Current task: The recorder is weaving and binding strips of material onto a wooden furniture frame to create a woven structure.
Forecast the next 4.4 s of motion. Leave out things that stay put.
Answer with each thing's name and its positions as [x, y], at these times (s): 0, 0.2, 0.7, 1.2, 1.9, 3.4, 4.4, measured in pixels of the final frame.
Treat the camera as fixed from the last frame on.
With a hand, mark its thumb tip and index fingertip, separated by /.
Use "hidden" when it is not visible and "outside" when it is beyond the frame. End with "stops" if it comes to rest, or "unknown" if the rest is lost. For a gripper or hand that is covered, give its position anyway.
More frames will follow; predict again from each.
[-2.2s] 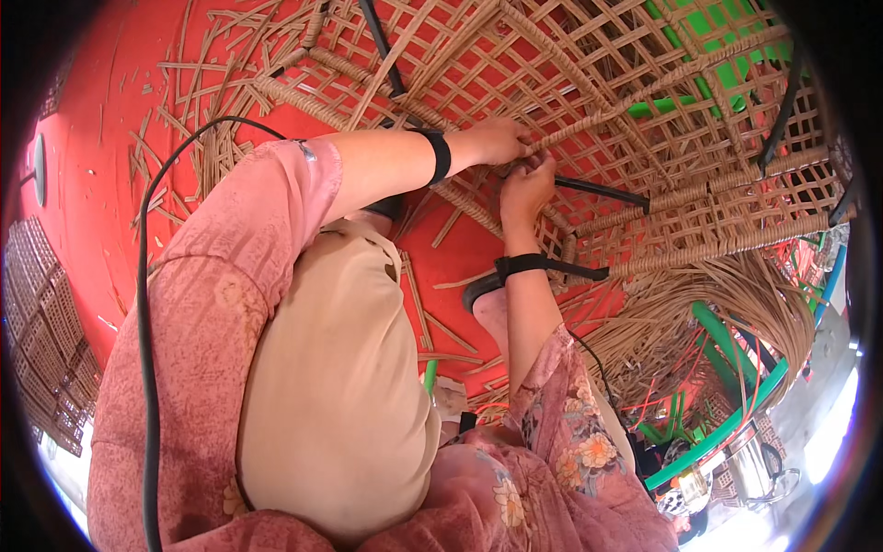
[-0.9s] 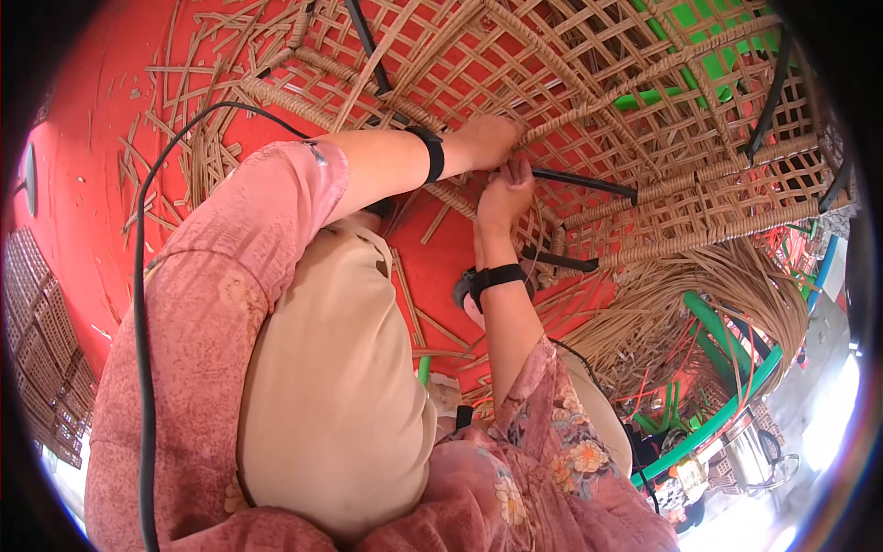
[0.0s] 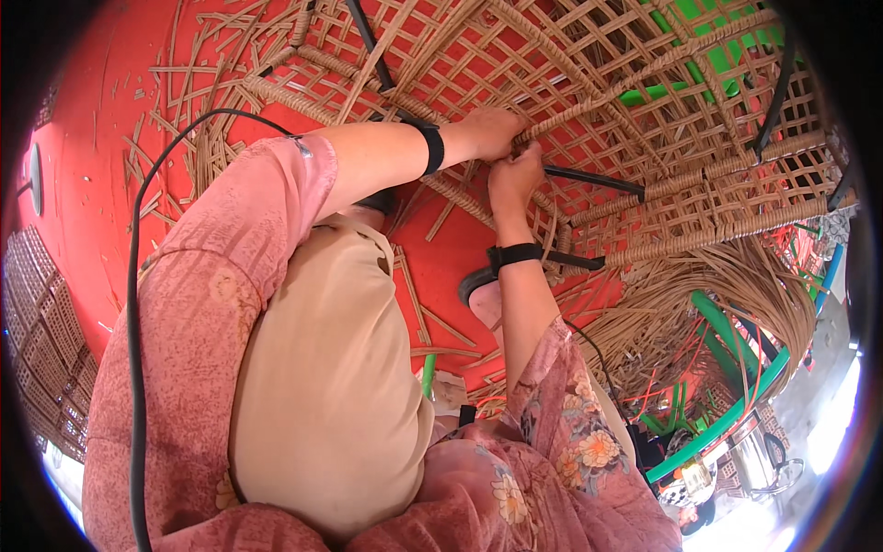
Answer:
tan binding strip: [521, 142] [524, 143] [513, 145] [519, 144] [489, 270] [501, 256] [522, 249]
left hand: [510, 149]/[519, 132] [512, 147]/[520, 134] [493, 149]/[514, 133] [494, 150]/[504, 140] [492, 242]/[483, 235] [497, 150]/[513, 142] [498, 156]/[509, 142]

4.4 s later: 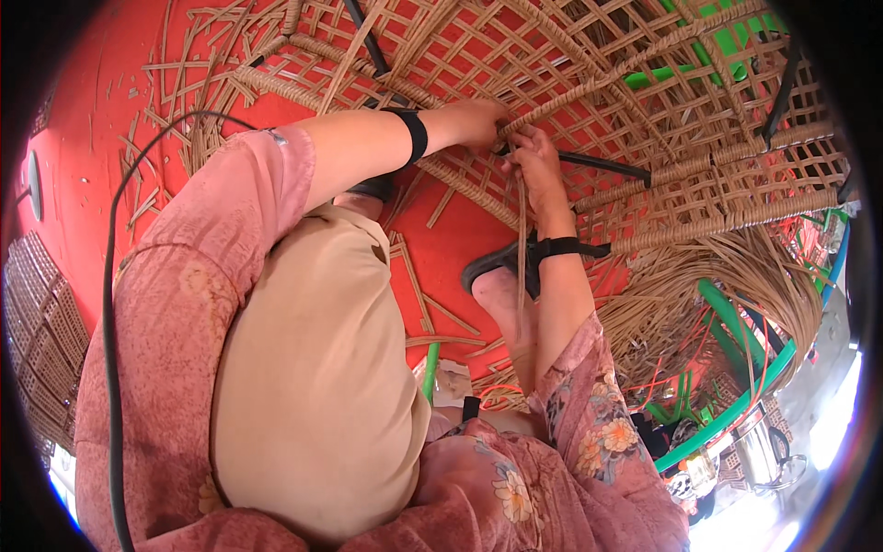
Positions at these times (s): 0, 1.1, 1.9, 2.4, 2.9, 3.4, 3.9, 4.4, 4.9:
tan binding strip: [523, 235] [517, 246] [520, 231] [514, 146] [507, 149] [493, 196] [488, 210] [550, 157] [559, 165]
left hand: [497, 140]/[508, 125] [496, 166]/[492, 154] [505, 147]/[512, 122] [502, 138]/[507, 122] [503, 140]/[507, 123] [501, 137]/[510, 123] [502, 139]/[506, 121] [496, 135]/[507, 122] [489, 131]/[509, 121]
right hand: [513, 153]/[518, 126] [505, 142]/[517, 128] [524, 155]/[529, 155] [518, 146]/[521, 138] [516, 150]/[517, 147] [505, 135]/[524, 121] [504, 142]/[521, 137] [505, 137]/[528, 123] [501, 135]/[520, 116]

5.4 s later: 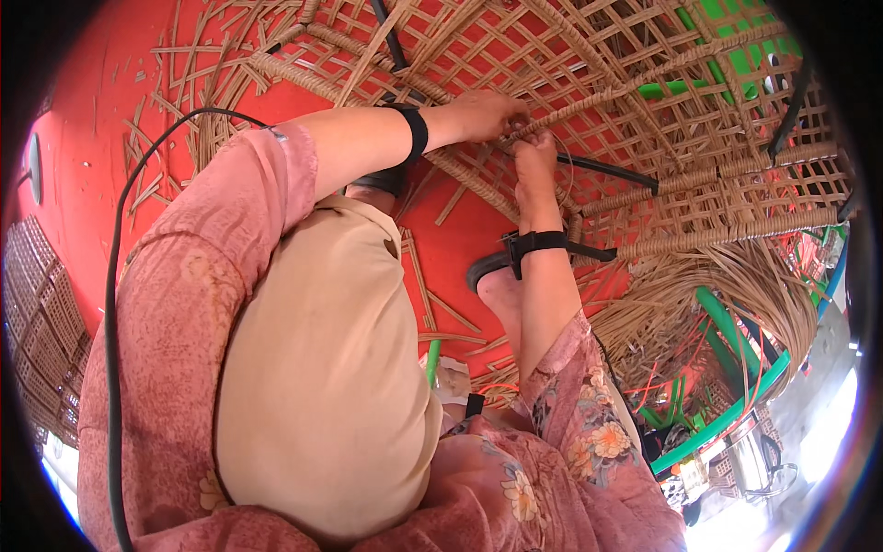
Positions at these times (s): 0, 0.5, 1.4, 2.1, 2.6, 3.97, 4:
woven lattice basket frame: [590, 86] [590, 86] [590, 86] [590, 86] [590, 86] [715, 76] [715, 91]
tan binding strip: [568, 168] [570, 170] [515, 125] [513, 137] hidden hidden hidden
left hand: [507, 124]/[524, 115] [501, 128]/[524, 117] [485, 135]/[487, 130] [480, 155]/[479, 151] [472, 158]/[469, 152] [524, 546]/[613, 500] outside/[608, 533]
right hand: [514, 140]/[523, 121] [521, 143]/[526, 122] [518, 133]/[520, 132] [523, 143]/[527, 136] [474, 187]/[478, 170] [619, 539]/outside outside

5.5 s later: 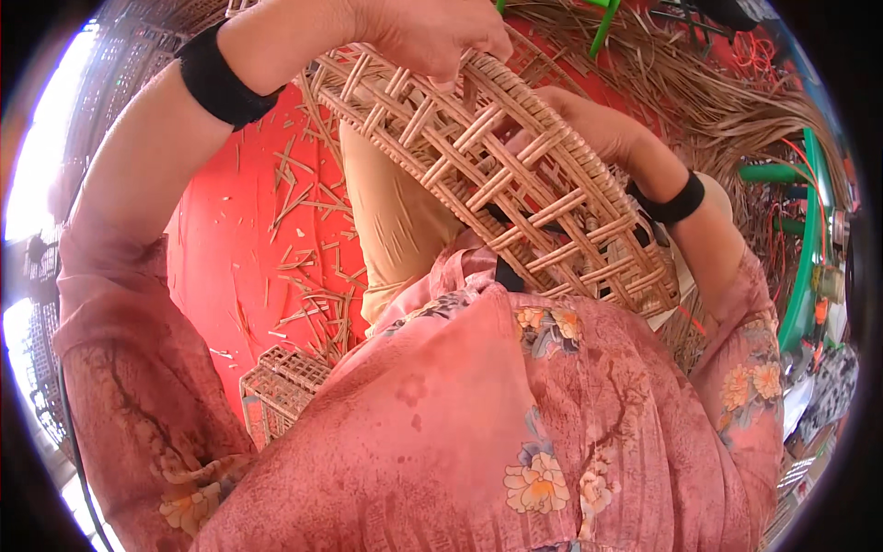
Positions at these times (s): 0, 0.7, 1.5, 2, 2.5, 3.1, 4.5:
woven lattice basket frame: [483, 152] [499, 113] [482, 91] [514, 81] [514, 80] [540, 92] [580, 96]
tan binding strip: hidden outside outside outside [558, 7] [668, 53] [686, 32]
left hand: [443, 65]/[483, 57] [396, 170]/[415, 158] [367, 106]/[394, 101] [386, 81]/[409, 65] [366, 61]/[394, 64] [438, 23]/[456, 33] outside/[511, 1]
right hand: [512, 159]/[482, 139] [511, 95]/[489, 84] [473, 39]/[455, 39] [484, 21]/[458, 26] [481, 17]/[454, 29] [578, 41]/[531, 29] [677, 70]/[668, 86]

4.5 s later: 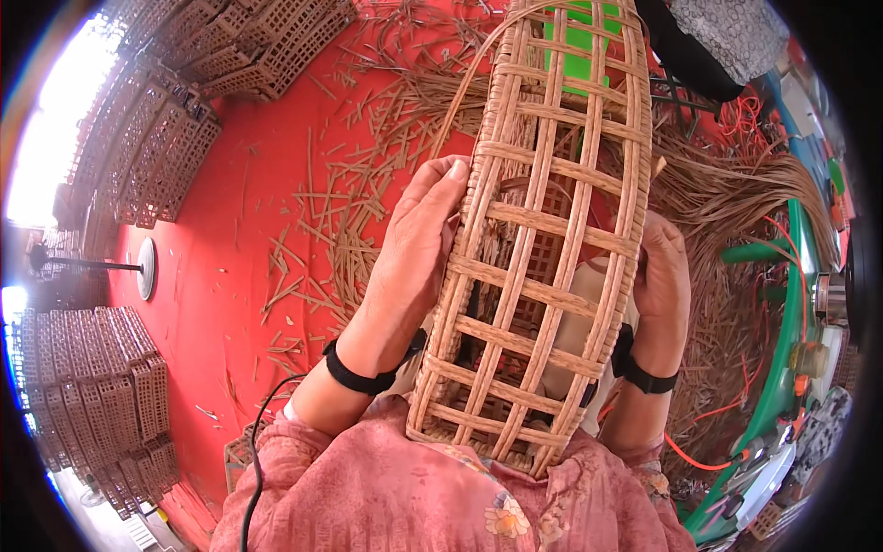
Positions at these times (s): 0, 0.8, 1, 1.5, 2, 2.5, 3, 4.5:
woven lattice basket frame: [549, 228] [556, 221] [559, 218] stops
left hand: [455, 160]/[472, 162] [463, 157]/[476, 162] [468, 160]/[480, 165] [471, 153]/[483, 162] [474, 154]/[485, 162] [480, 154]/[495, 161] [472, 154]/[483, 164] [479, 152]/[487, 164]
right hand: [641, 211]/[630, 228] [605, 222]/[581, 215] [597, 217]/[578, 218] [573, 191]/[566, 201] [573, 196]/[572, 206] [577, 183]/[587, 216] [567, 189]/[561, 189] [580, 164]/[546, 163]

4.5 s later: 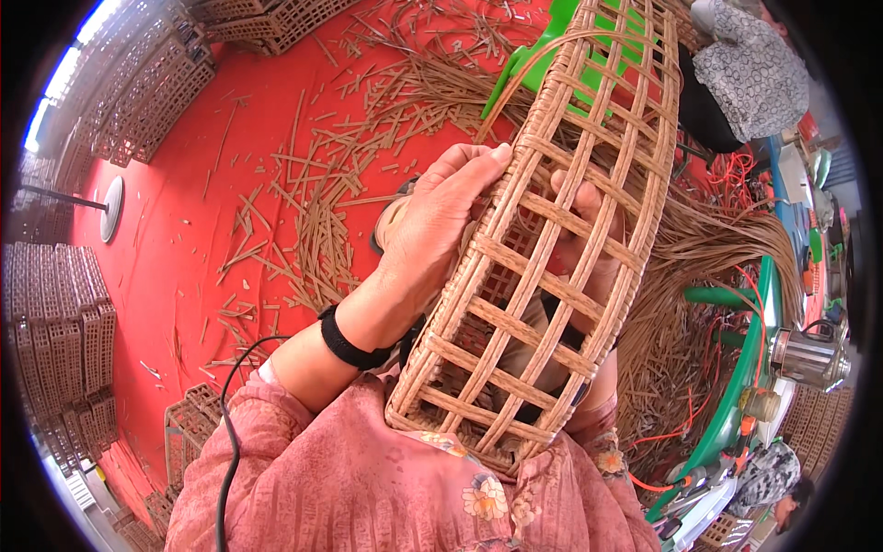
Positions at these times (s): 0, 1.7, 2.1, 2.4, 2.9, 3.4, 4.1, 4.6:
woven lattice basket frame: [563, 228] [547, 241] [562, 238] [516, 256] [561, 238] [551, 242] [548, 240] [545, 238]
tan binding strip: hidden [535, 164] [447, 23] [371, 51] [499, 173] [469, 92] [437, 103] [425, 238]
left hand: [496, 146]/[498, 160] [539, 174]/[543, 165] [528, 187]/[535, 165] [527, 68]/[578, 144] [424, 95]/[414, 152] [451, 48]/[454, 126] [533, 275]/[543, 241] [476, 205]/[507, 158]
right hand: [590, 180]/[553, 172] [529, 153]/[533, 153] unknown

